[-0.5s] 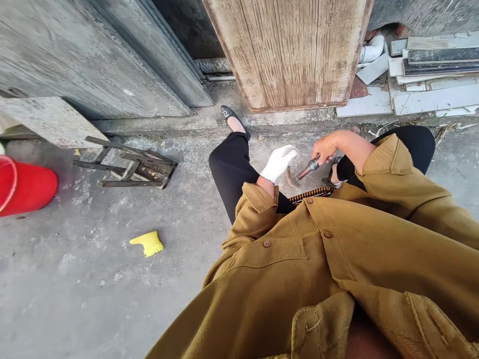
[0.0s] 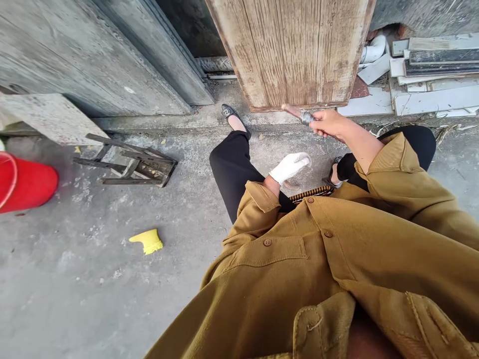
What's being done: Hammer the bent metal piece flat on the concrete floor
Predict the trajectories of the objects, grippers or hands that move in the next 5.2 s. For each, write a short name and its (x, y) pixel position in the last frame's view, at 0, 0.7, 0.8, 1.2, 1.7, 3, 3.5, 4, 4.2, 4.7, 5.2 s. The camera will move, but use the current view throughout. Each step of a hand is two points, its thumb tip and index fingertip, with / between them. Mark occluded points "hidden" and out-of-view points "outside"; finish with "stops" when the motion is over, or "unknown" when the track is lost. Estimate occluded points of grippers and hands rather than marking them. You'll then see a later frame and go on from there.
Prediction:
reddish stick with wire coil: (308, 119) (315, 102) (314, 101) (316, 137) (313, 112) (313, 162) (315, 125) (303, 135) (300, 135) (303, 158) (302, 137)
brown stick with bent end: (292, 182) (288, 173) (289, 174) (291, 178) hidden hidden hidden (287, 174) (291, 179) (286, 174) (289, 174)
left hand: (309, 159)/(307, 166) (300, 150)/(300, 158) (306, 157)/(305, 163) (304, 159)/(302, 164) unknown
right hand: (306, 128)/(308, 130) (307, 113)/(310, 118) (307, 110)/(311, 114) (321, 141)/(322, 140) (309, 121)/(314, 123) (320, 171)/(319, 168) (315, 134)/(315, 133) (305, 147)/(299, 145) (301, 143)/(299, 142) (311, 164)/(303, 164) (305, 144)/(304, 144)

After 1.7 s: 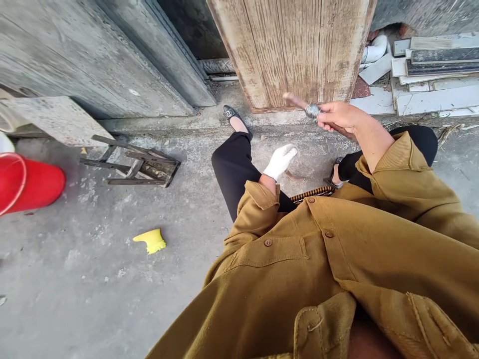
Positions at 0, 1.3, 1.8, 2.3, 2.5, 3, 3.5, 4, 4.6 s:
reddish stick with wire coil: (314, 112) (314, 161) (316, 125) (304, 135) (301, 135) (304, 158) (304, 137) (308, 133) (315, 158)
right hand: (310, 121)/(315, 123) (321, 171)/(320, 167) (316, 133)/(316, 132) (306, 147)/(300, 145) (302, 142)/(300, 142) (313, 164)/(304, 164) (306, 143)/(305, 144) (310, 147)/(306, 144) (321, 161)/(320, 161)

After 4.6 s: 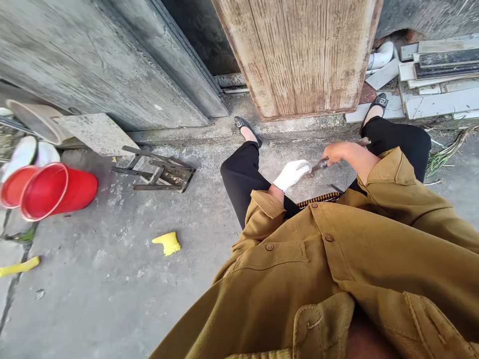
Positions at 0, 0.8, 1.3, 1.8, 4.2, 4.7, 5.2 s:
reddish stick with wire coil: (323, 164) (315, 155) (315, 154) (317, 155) (311, 140) (320, 155) (313, 146)
right hand: (329, 166)/(327, 166) (320, 157)/(319, 157) (317, 161)/(308, 158) (322, 159)/(318, 156) (314, 149)/(306, 145) (326, 158)/(322, 156) (315, 153)/(303, 145)

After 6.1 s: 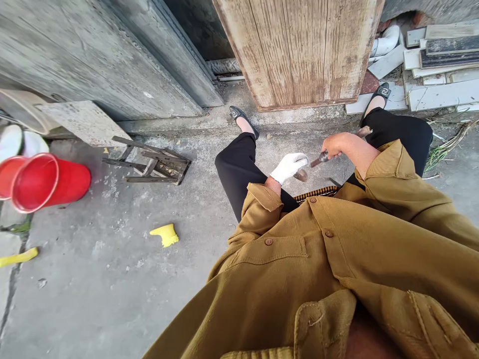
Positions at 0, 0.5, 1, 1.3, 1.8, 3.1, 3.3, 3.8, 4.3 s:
reddish stick with wire coil: (323, 157) (305, 139) (313, 122) (333, 146) (305, 149) hidden hidden hidden hidden
brown stick with bent end: (300, 175) (312, 159) (316, 165) (311, 170) (304, 162) (312, 157) (313, 154) (309, 146) (303, 138)
left hand: (307, 161)/(306, 164) (304, 160)/(304, 157) (300, 171)/(309, 165) (301, 176)/(310, 172) (305, 166)/(309, 161) (296, 160)/(298, 156) (293, 150)/(293, 149) (296, 144)/(300, 137) (297, 139)/(300, 146)
right hand: (328, 160)/(325, 159) (308, 147)/(295, 137) (315, 130)/(312, 116) (337, 144)/(335, 142) (309, 154)/(302, 155) (315, 163)/(300, 151) (313, 159)/(300, 153) (313, 150)/(297, 146) (307, 145)/(295, 133)

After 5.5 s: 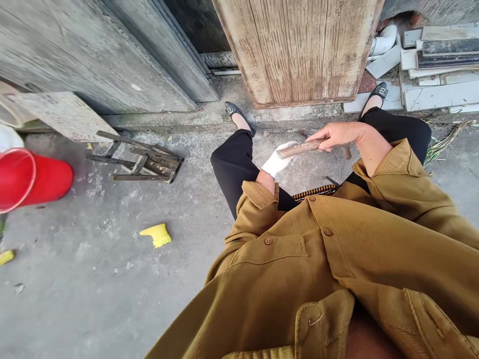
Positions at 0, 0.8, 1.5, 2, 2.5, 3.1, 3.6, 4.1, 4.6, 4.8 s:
brown stick with bent end: (314, 145) (318, 157) (308, 100) (311, 76) (318, 77) (327, 78) (314, 127) (331, 72) (324, 120) (331, 70)
left hand: (301, 150)/(302, 151) (292, 135)/(296, 136) (281, 112)/(285, 112) (294, 104)/(297, 109) (295, 99)/(299, 104) (305, 120)/(306, 127) (290, 100)/(294, 103) (307, 118)/(307, 125) (294, 102)/(297, 107) (299, 106)/(300, 112)
right hand: (320, 151)/(302, 145) (325, 157)/(310, 155) (309, 105)/(301, 97) (312, 84)/(304, 70) unknown

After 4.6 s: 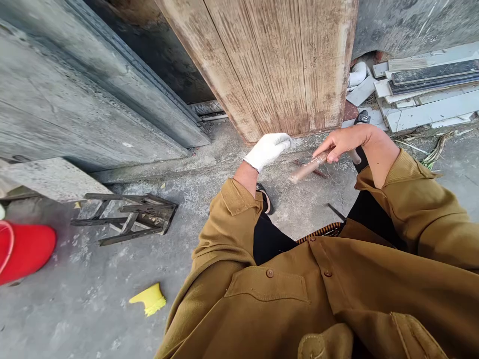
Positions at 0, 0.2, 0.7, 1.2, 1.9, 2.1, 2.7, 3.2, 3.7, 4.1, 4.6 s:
brown stick with bent end: (320, 160) (320, 119) (321, 122) (316, 160) (315, 150) (313, 167) (323, 115) (316, 168) (319, 117) (313, 135) (310, 152)
left hand: (288, 145)/(292, 148) (294, 148)/(296, 153) (303, 155)/(303, 158) (285, 142)/(285, 144) (298, 159)/(298, 163) (298, 158)/(299, 161) (313, 155)/(308, 161) (294, 152)/(295, 156) (302, 153)/(300, 160) (306, 159)/(303, 165) (289, 147)/(289, 151)
right hand: (326, 163)/(313, 161) (319, 126)/(314, 126) (323, 131)/(321, 125) (320, 164)/(310, 162) (318, 155)/(315, 152) (320, 169)/(316, 170) (312, 120)/(311, 118) (324, 173)/(320, 174) (310, 122)/(314, 124) (315, 142)/(316, 136) (311, 159)/(308, 155)

